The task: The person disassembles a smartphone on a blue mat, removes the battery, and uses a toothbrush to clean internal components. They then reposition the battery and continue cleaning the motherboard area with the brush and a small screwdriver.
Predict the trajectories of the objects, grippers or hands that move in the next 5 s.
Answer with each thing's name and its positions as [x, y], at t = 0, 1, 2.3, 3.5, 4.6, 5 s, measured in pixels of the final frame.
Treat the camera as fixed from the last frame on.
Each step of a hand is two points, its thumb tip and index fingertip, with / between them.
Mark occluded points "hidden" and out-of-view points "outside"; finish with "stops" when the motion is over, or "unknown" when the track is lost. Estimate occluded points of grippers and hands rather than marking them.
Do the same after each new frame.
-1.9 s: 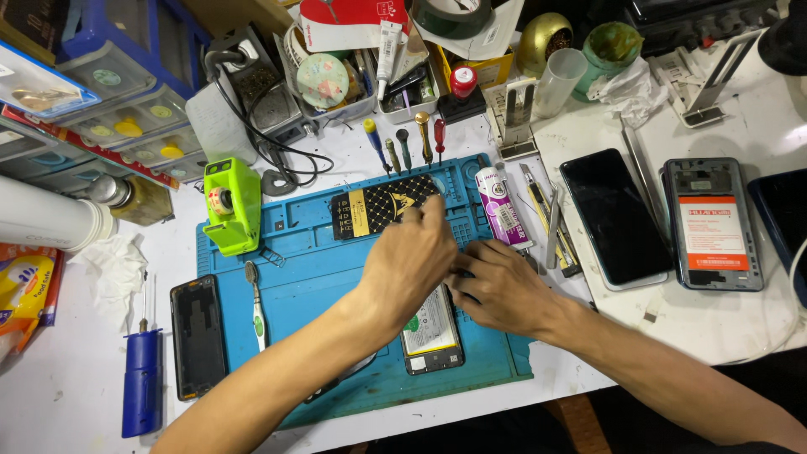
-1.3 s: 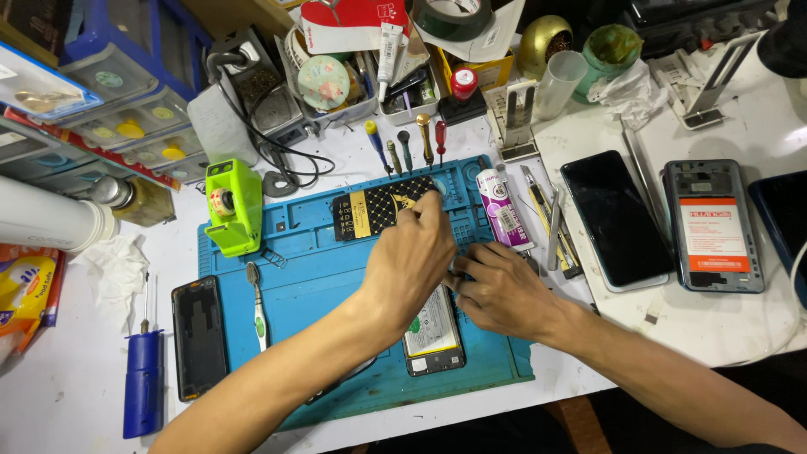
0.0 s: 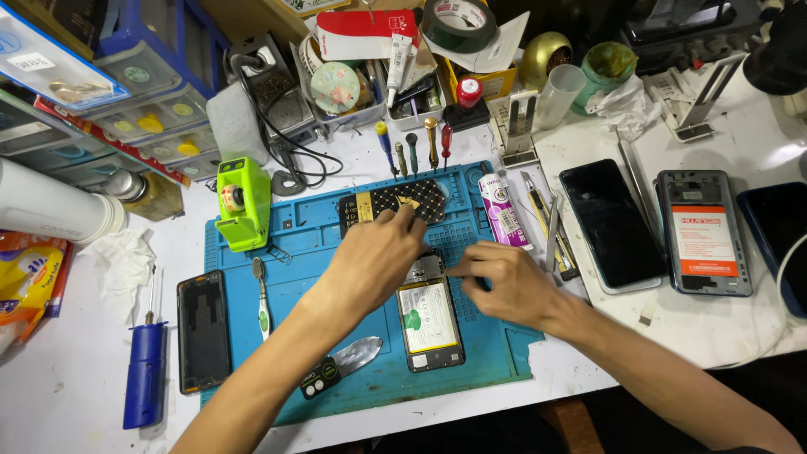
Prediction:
left hand: [404, 248]/[413, 236] [407, 280]/[393, 283] [395, 275]/[382, 278] [411, 276]/[400, 282] [431, 264]/[426, 257] [431, 269]/[432, 263]
right hand: [467, 276]/[455, 282] [446, 270]/[438, 272] [447, 269]/[443, 263] [447, 280]/[435, 253] [456, 305]/[453, 271] [454, 307]/[451, 272]

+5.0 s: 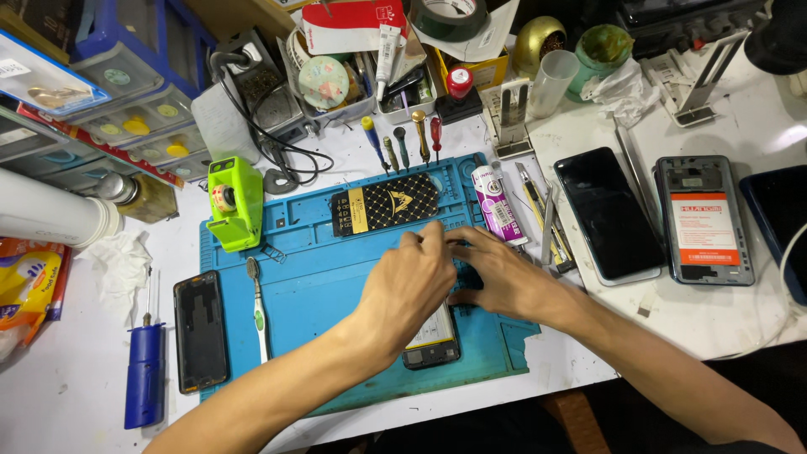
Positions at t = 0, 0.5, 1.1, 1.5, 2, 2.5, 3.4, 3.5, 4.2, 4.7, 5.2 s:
small silver precision screwdriver: hidden hidden hidden hidden [411, 260] [400, 279] [404, 295] [405, 295] [393, 280] stops
left hand: [424, 263]/[425, 257] [445, 271]/[444, 256] [434, 262]/[431, 250] [434, 269]/[434, 259] [398, 264]/[398, 263] [391, 284]/[390, 283] [396, 298]/[392, 300] [395, 298]/[394, 298] [383, 288]/[384, 282] [383, 290]/[379, 285] [382, 285]/[374, 289]
right hand: [450, 300]/[446, 265] [450, 302]/[449, 266] [449, 302]/[447, 265] [450, 303]/[448, 269] [444, 286]/[432, 262] [436, 279]/[429, 278] [436, 294]/[430, 298] [435, 293]/[429, 297] [438, 273]/[431, 274] stops

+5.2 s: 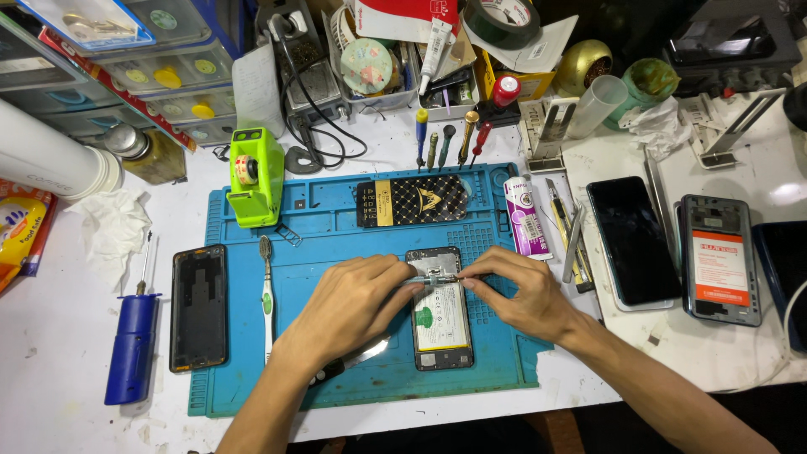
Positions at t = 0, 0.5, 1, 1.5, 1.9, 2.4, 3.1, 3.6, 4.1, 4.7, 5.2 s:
left hand: [418, 286]/[406, 288] [426, 289]/[416, 293] [425, 289]/[419, 291] [440, 360]/[419, 356] [448, 359]/[433, 359] [460, 362]/[480, 349] [457, 350]/[458, 344] [464, 363]/[470, 355] [453, 351]/[453, 342] [471, 357]/[467, 347] [452, 362]/[429, 357]
right hand: [467, 279]/[459, 277] [464, 282]/[456, 280] [466, 281]/[459, 279] [476, 361]/[470, 337] [480, 381]/[473, 362] [490, 383]/[484, 371] outside/[444, 382] outside/[449, 379] outside/[443, 379] [431, 452]/[455, 373] [485, 382]/[491, 363]

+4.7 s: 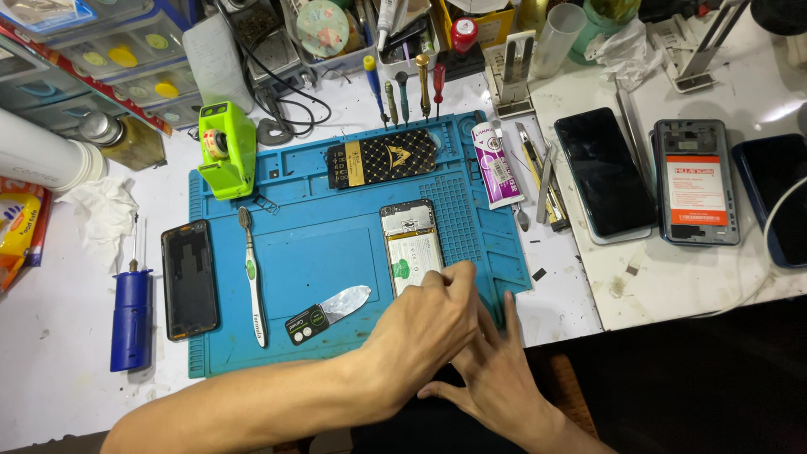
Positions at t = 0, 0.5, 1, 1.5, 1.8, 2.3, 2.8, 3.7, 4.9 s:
left hand: [444, 296]/[441, 288] [422, 300]/[400, 297] [391, 319]/[372, 325] [380, 324]/[362, 330] [371, 325]/[358, 328] [379, 323]/[363, 320] [387, 332]/[366, 327] [378, 309]/[358, 319] [411, 310]/[372, 292]
right hand: [417, 391]/[433, 315] [457, 315]/[458, 296] [427, 317]/[425, 317] [433, 317]/[432, 311] [433, 316]/[434, 310] [431, 313]/[430, 307] [420, 317]/[419, 314] [419, 335]/[410, 314] [452, 324]/[443, 304]

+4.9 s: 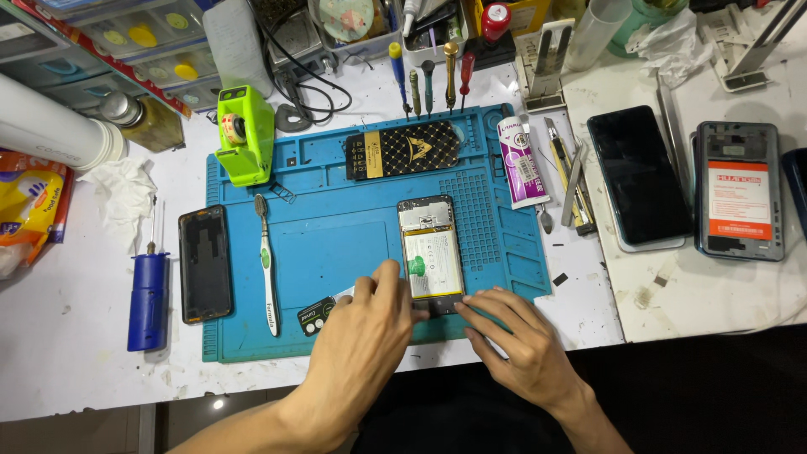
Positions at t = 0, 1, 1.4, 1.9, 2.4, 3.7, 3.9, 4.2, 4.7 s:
small silver precision screwdriver: hidden hidden hidden [385, 304] [397, 310] [404, 314] [405, 314] [414, 311] [427, 312]
left hand: [425, 309]/[386, 288] [391, 300]/[393, 297] [408, 308]/[414, 289] [391, 309]/[378, 298] [394, 310]/[387, 314] [392, 316]/[387, 318] [394, 316]/[388, 315] [401, 316]/[400, 315] [420, 319]/[415, 316]
right hand: [467, 326]/[458, 305] [469, 318]/[457, 305] [464, 313]/[454, 307] [431, 318]/[433, 285] [434, 311]/[433, 303] [459, 306]/[461, 302] [461, 306]/[461, 302] [467, 299]/[464, 296] [476, 299]/[476, 295]

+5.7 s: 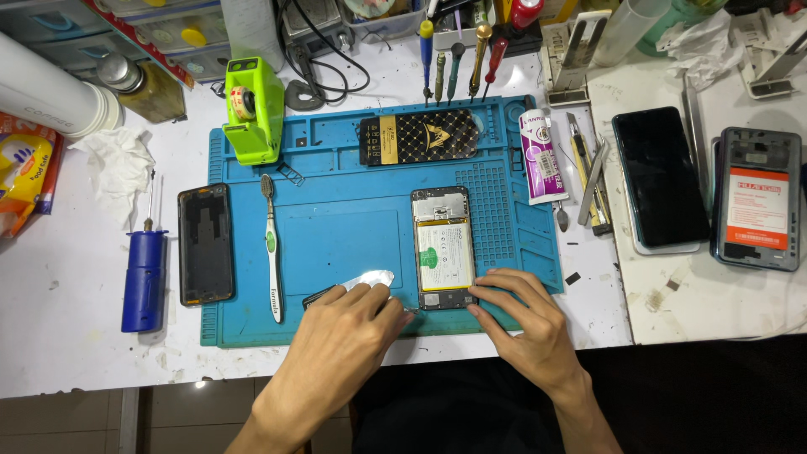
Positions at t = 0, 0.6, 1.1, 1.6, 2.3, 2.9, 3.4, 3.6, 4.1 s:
small silver precision screwdriver: hidden [427, 330] [429, 328] [456, 317] [472, 294] hidden hidden hidden hidden
left hand: [408, 315]/[385, 323] [425, 332]/[403, 331] [429, 329]/[404, 329] [463, 320]/[430, 325] [472, 294]/[447, 297] [480, 294]/[477, 294] [492, 301]/[490, 297] [484, 286]/[481, 289] [491, 287]/[482, 289]
right hand: [469, 307]/[471, 289] [455, 335]/[457, 325] [461, 331]/[463, 324] [471, 324]/[483, 292] [481, 321]/[481, 308] [488, 319]/[491, 316] [488, 338]/[490, 323] [479, 351]/[482, 325] [471, 362]/[475, 329]

